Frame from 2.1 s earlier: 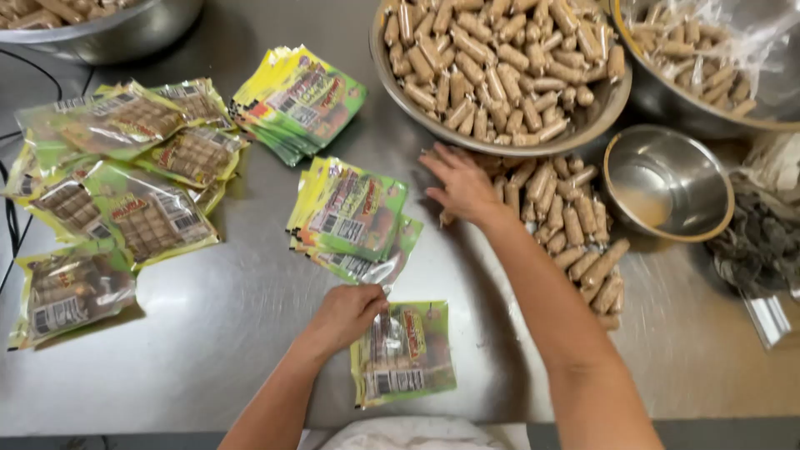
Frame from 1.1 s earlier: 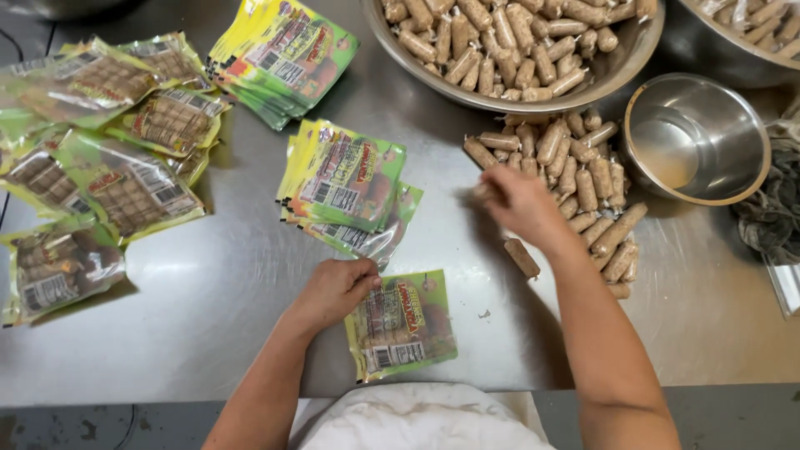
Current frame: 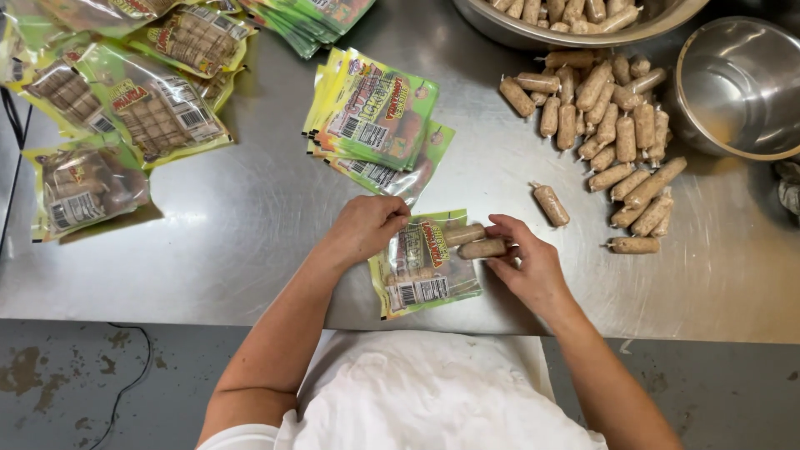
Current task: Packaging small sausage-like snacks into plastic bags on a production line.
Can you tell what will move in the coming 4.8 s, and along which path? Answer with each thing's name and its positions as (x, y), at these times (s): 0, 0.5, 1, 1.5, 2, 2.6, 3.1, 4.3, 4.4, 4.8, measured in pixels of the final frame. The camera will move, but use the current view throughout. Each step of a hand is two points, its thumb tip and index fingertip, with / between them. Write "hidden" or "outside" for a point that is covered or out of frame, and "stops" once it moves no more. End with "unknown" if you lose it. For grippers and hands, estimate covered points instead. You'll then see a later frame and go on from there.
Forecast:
green and yellow plastic bag: (426, 264) (427, 265) (424, 266) (418, 268) (416, 273) (118, 158) (133, 156) stops
green and yellow plastic bag: hidden hidden hidden hidden hidden hidden (373, 107) (438, 240) (438, 240) (435, 259)
pair of small sausages: (474, 241) (441, 251) hidden hidden hidden hidden hidden hidden hidden hidden
small sausage: (550, 205) (550, 205) (549, 205) (437, 235) hidden hidden hidden hidden hidden hidden
pair of small sausages: hidden hidden hidden hidden hidden hidden hidden (616, 199) (604, 192) (521, 277)
left hand: (407, 221)/(407, 218) (410, 225)/(407, 224) (397, 232)/(391, 233) (397, 228)/(392, 228) (399, 227)/(394, 227) (82, 154)/(39, 130) (375, 159)/(379, 156) (459, 285)/(449, 280) (460, 284)/(452, 281) (471, 275)/(465, 270)
right hand: (491, 264)/(493, 217) (491, 234)/(488, 206) (544, 219)/(559, 198) (442, 238)/(450, 229) (420, 265)/(412, 206) (544, 225)/(544, 215) (615, 216)/(614, 205) (625, 196)/(610, 181) (602, 203)/(593, 183) (524, 293)/(515, 257)

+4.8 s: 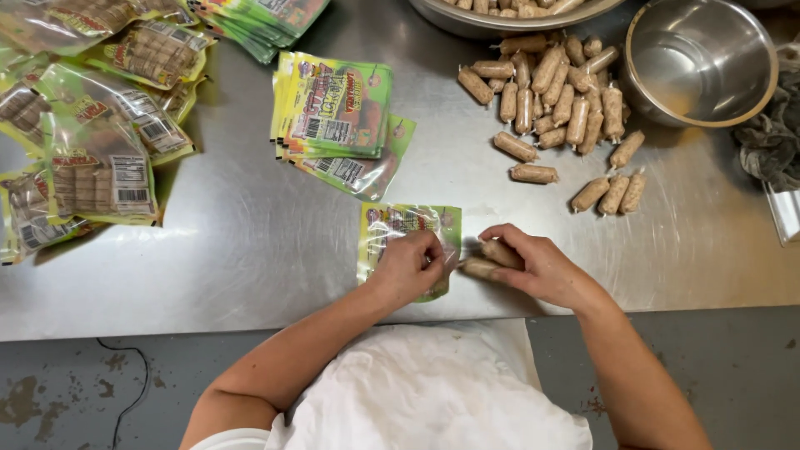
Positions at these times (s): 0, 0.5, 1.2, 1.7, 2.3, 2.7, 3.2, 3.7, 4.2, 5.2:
green and yellow plastic bag: (408, 250) (412, 250) (407, 261) (409, 261) (413, 259) (401, 245) (431, 273) (412, 242) (439, 241) (421, 240)
pair of small sausages: (491, 260) (462, 262) (407, 261) hidden hidden hidden hidden hidden hidden hidden
pair of small sausages: hidden hidden hidden hidden (512, 224) (512, 224) (512, 224) (512, 224) (501, 241) (516, 249)
left hand: (444, 263)/(438, 258) (443, 260)/(436, 260) (410, 215)/(407, 216) (402, 212)/(398, 212) (395, 213)/(393, 214) (408, 214)/(404, 199) (431, 246)/(431, 248) (363, 208)/(360, 219) (430, 206)/(447, 187) (479, 261)/(448, 230)
right hand: (496, 276)/(484, 241) (464, 270)/(465, 245) (429, 284)/(425, 276) (416, 277)/(428, 263) (478, 263)/(474, 247) (406, 280)/(403, 252) (399, 291)/(405, 279) (449, 290)/(452, 230) (505, 260)/(510, 246) (516, 263)/(531, 234)

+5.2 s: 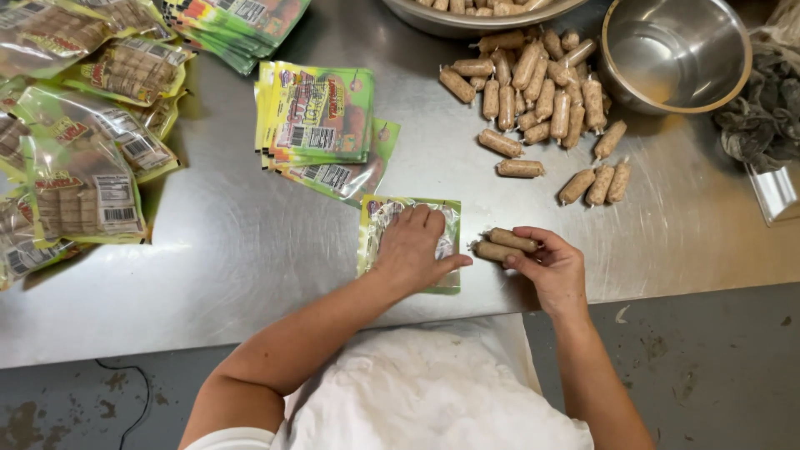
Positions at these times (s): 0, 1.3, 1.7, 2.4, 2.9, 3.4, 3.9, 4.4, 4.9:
pair of small sausages: (504, 246) (419, 251) hidden hidden hidden hidden hidden hidden hidden
pair of small sausages: (510, 155) (510, 155) (500, 153) (477, 224) (433, 233) hidden hidden hidden hidden
small sausage: (576, 186) (576, 186) (576, 186) (576, 186) (576, 186) (576, 186) (515, 206) (425, 219) hidden
left hand: (467, 261)/(435, 232) (393, 206)/(388, 208) (386, 209)/(385, 203) (392, 206)/(392, 208) (394, 209)/(392, 210) (398, 212)/(397, 213) (381, 218)/(378, 218) (390, 210)/(386, 210) (392, 205)/(391, 205)
right hand: (504, 260)/(518, 231) (444, 278)/(442, 272) (506, 178)/(508, 162) (481, 232)/(485, 201) (442, 240)/(450, 212) (458, 203)/(441, 189) (525, 211)/(514, 197) (439, 203)/(446, 197) (414, 229)/(406, 197)

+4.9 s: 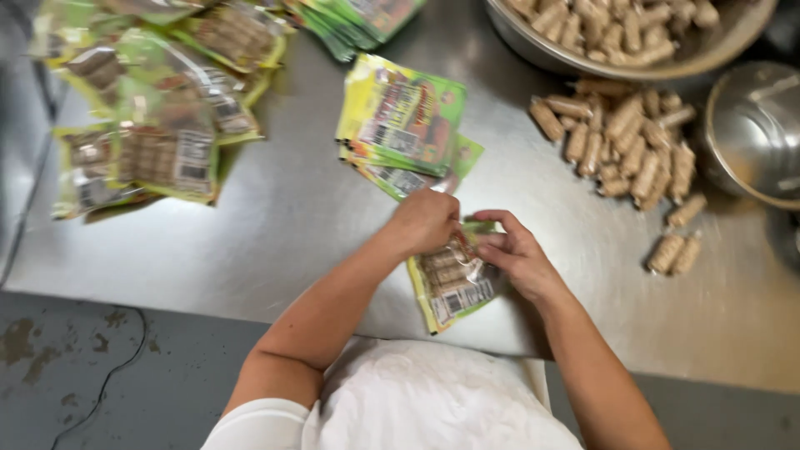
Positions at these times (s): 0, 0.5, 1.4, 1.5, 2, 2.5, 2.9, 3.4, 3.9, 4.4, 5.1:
green and yellow plastic bag: (452, 275) (251, 134) (217, 141) stops
green and yellow plastic bag: (405, 115) (405, 115) (441, 119) (439, 120) (479, 227) (474, 229) (474, 228) (477, 230) (477, 229) (491, 259) (476, 265)
pair of small sausages: (675, 254) (675, 254) (675, 254) (680, 249) (585, 267) (538, 288) (547, 291) (546, 289) (531, 293) hidden hidden
left hand: (458, 222)/(455, 221) (197, 125)/(189, 121) (444, 159)/(443, 160) (455, 169)/(444, 157) (503, 294)/(493, 273) (497, 289)/(489, 269) (496, 269)/(488, 269) (493, 285)/(484, 275) (493, 269)/(484, 264) (527, 274)/(525, 266) (466, 218)/(459, 218)
right hand: (478, 253)/(476, 218) (588, 237)/(584, 226) (686, 254)/(707, 247) (653, 246)/(704, 236) (579, 281)/(584, 249) (540, 302)/(554, 279) (549, 305)/(570, 291) (549, 304)/(571, 293) (530, 308)/(551, 296) (499, 300)/(507, 265) (554, 249)/(549, 237)

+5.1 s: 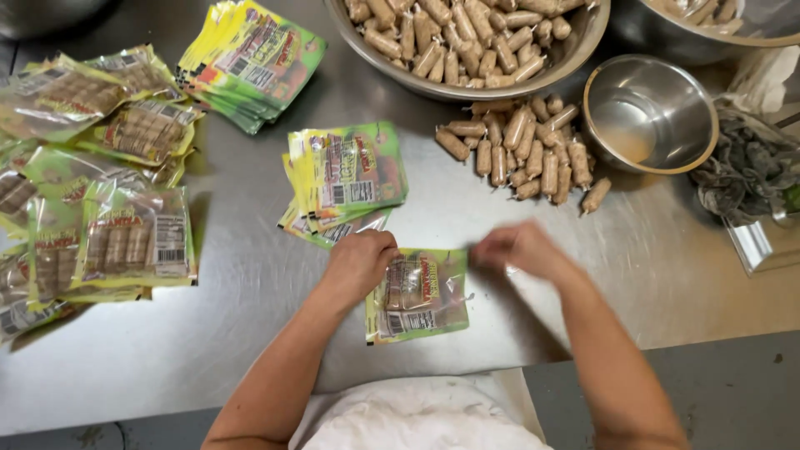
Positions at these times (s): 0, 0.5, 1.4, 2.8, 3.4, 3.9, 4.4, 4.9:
green and yellow plastic bag: (418, 295) (418, 299) (414, 294) (416, 295) (411, 296) (405, 301) (117, 100) (76, 99)
small sausage: hidden hidden hidden (513, 240) (420, 257) hidden hidden hidden
left hand: (397, 253)/(392, 254) (390, 257)/(390, 257) (385, 262)/(381, 265) (386, 266)/(381, 263) (386, 256)/(381, 256) (388, 255)/(382, 252) (71, 153)/(52, 140) (359, 221)/(354, 192)
right hand: (483, 263)/(476, 253) (482, 133)/(499, 113) (454, 185)/(456, 174) (498, 253)/(526, 224) (434, 245)/(434, 237) (408, 271)/(393, 237) (506, 233)/(500, 223) (464, 174)/(460, 166)

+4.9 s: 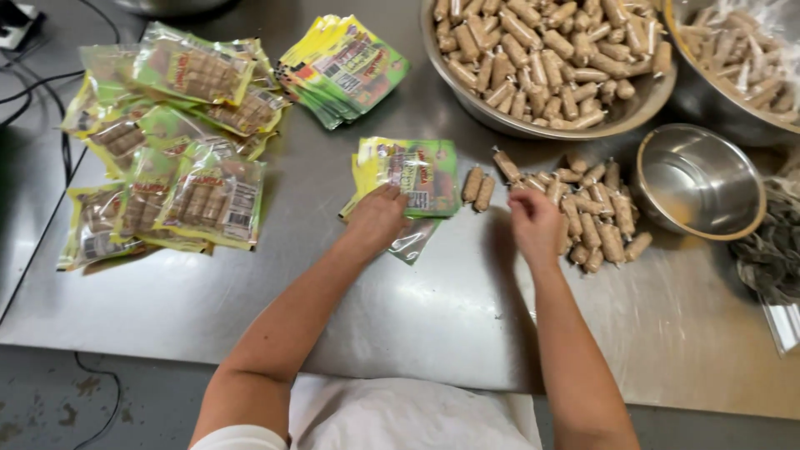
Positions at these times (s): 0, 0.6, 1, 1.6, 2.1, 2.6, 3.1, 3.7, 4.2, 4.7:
green and yellow plastic bag: (408, 175) (407, 189) (428, 269) (429, 270) (427, 270) (436, 267) (455, 306) (459, 314) stops
pair of small sausages: (478, 188) (520, 232) (525, 309) (510, 302) (517, 306) (493, 293) hidden hidden hidden hidden
left hand: (404, 225)/(406, 199) (418, 228)/(417, 225) (472, 298)/(456, 284) (459, 282)/(452, 281) (467, 286)/(459, 278) (471, 289)/(463, 288) (518, 334)/(509, 329) (454, 271)/(447, 266) (427, 278)/(425, 274) (428, 279)/(426, 274)
right hand: (512, 201)/(510, 193) (511, 245)/(503, 227) (523, 307)/(522, 288) (522, 309)/(520, 286) (529, 314)/(530, 292) (502, 306)/(512, 283) (473, 315)/(473, 294) (456, 339)/(460, 315) (561, 249)/(578, 237) (536, 231)/(542, 218)

